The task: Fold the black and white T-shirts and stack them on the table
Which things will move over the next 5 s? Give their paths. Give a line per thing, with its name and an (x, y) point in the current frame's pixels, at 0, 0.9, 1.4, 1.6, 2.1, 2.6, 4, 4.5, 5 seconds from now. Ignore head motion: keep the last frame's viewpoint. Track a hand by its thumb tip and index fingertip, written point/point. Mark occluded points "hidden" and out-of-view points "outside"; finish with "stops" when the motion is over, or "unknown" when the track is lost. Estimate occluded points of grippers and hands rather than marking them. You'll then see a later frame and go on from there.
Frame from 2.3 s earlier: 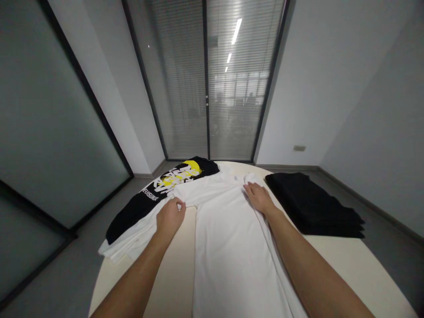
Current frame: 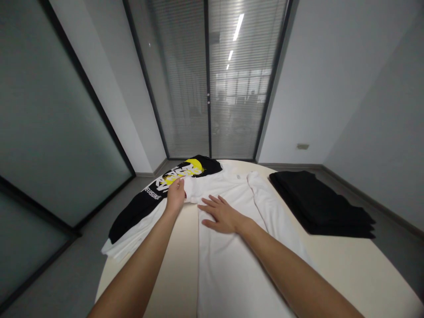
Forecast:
left hand: (184, 179)/(187, 179) (200, 208)/(204, 200) (199, 205)/(202, 203) (200, 205)/(205, 206) (201, 203)/(199, 205) (205, 203)/(203, 199) (216, 210)/(218, 204) (205, 202)/(203, 194) (198, 206)/(201, 196)
right hand: (203, 223)/(198, 207) (218, 194)/(215, 188) (215, 198)/(214, 194) (209, 208)/(208, 204) (210, 209)/(208, 200) (211, 208)/(209, 198) (219, 193)/(216, 189) (222, 196)/(218, 190) (223, 194)/(217, 189)

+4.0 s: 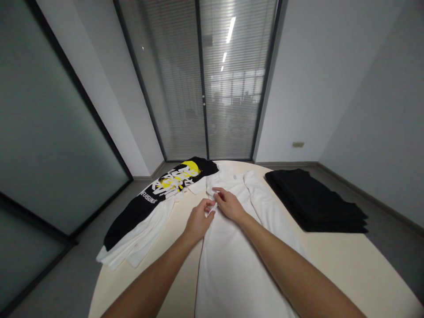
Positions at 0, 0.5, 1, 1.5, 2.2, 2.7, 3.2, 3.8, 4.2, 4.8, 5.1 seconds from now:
left hand: (212, 212)/(214, 205) (201, 204)/(200, 196) (195, 208)/(198, 198) (196, 207)/(200, 198) (196, 205)/(198, 202) (194, 207)/(197, 204) (198, 204)/(196, 204) (204, 205)/(203, 200) (206, 207)/(204, 200) (216, 211)/(216, 205) (220, 217)/(226, 211)
right hand: (215, 194)/(212, 190) (218, 197)/(215, 191) (220, 195)/(214, 190) (222, 195)/(216, 191) (208, 208)/(212, 203) (206, 208)/(206, 209) (207, 213)/(207, 205) (213, 197)/(210, 188) (205, 188)/(210, 189) (212, 190)/(214, 185) (217, 189)/(215, 178)

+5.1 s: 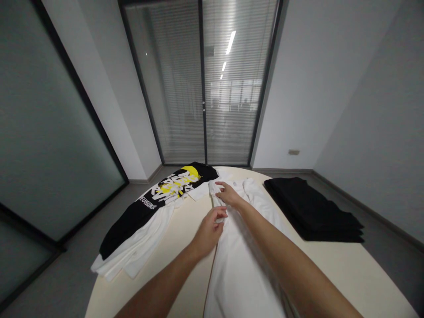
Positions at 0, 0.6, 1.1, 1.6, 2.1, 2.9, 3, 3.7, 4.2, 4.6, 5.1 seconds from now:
white T-shirt: (240, 240) (246, 240) (242, 238) (241, 235) (244, 236) (246, 241) (247, 241) (245, 239) (247, 248) (251, 253) (255, 256)
left hand: (221, 225)/(227, 219) (240, 248)/(239, 219) (227, 233)/(226, 212) (230, 235)/(228, 215) (234, 238)/(230, 214) (230, 230)/(229, 214) (230, 230)/(229, 215) (217, 243)/(216, 239) (200, 269)/(199, 263) (221, 270)/(214, 255) outside/(232, 290)
right hand: (217, 196)/(215, 184) (227, 193)/(225, 181) (224, 188)/(222, 181) (218, 179)/(218, 179) (228, 180)/(228, 177) (229, 197)/(231, 188) unknown

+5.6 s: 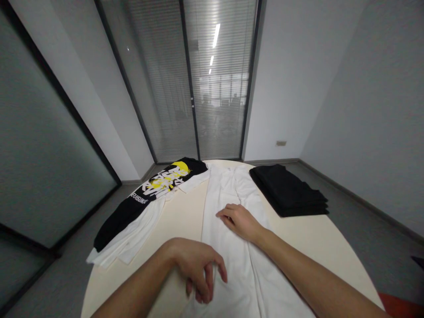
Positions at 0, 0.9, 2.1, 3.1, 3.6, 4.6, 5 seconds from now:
left hand: outside/(225, 289) (213, 308)/(216, 296) (219, 253)/(223, 254) (230, 263)/(239, 253) (224, 262)/(229, 228) (224, 261)/(230, 239) (212, 229)/(219, 230)
right hand: (223, 217)/(217, 218) (223, 217)/(216, 217) (225, 188)/(221, 188) (233, 195)/(229, 191) (223, 204)/(225, 192) (223, 202)/(225, 191) (216, 274)/(211, 262)

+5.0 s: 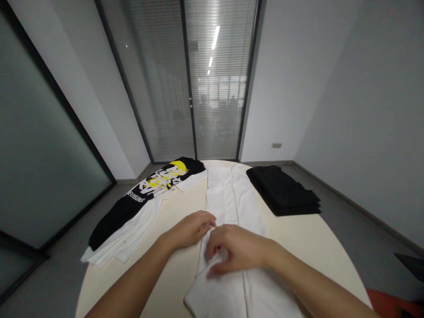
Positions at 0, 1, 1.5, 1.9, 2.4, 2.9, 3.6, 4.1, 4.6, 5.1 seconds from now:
left hand: (210, 227)/(217, 228) (222, 263)/(229, 253) (230, 284)/(233, 284) (235, 307)/(231, 299) outside outside (226, 247)/(232, 226) (228, 246)/(231, 248) (236, 260)/(245, 238) (238, 274)/(248, 241)
right hand: (214, 270)/(209, 259) (235, 211)/(231, 212) (236, 220)/(230, 219) (237, 226)/(232, 223) (236, 231)/(233, 229) (233, 220)/(230, 220) (233, 199)/(232, 198) (225, 188)/(226, 191) stops

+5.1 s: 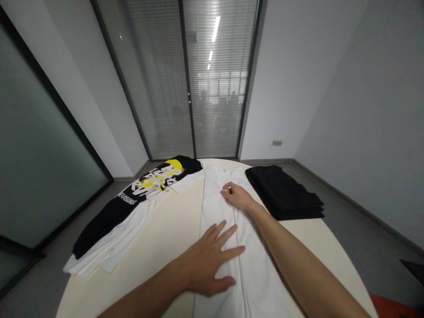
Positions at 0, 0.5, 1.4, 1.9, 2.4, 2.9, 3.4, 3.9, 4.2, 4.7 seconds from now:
white T-shirt: (235, 232) (234, 236) (232, 229) (232, 233) (231, 238) (231, 238) (231, 240) (230, 238) (230, 238) (230, 242)
left hand: (233, 289)/(245, 251) (234, 284)/(246, 258) (229, 273)/(240, 241) (226, 275)/(239, 242) (222, 252)/(232, 236) (240, 282)/(244, 274) outside/(258, 284) (223, 243)/(222, 222) (219, 240)/(219, 221) (192, 250)/(201, 250)
right hand: (222, 192)/(224, 191) (221, 200)/(224, 202) (217, 176)/(217, 175) (228, 193)/(230, 187) (236, 202)/(229, 201) (235, 197)/(230, 196) (232, 206)/(227, 197) (222, 211)/(221, 194) (219, 214)/(218, 199) (238, 212)/(236, 215)

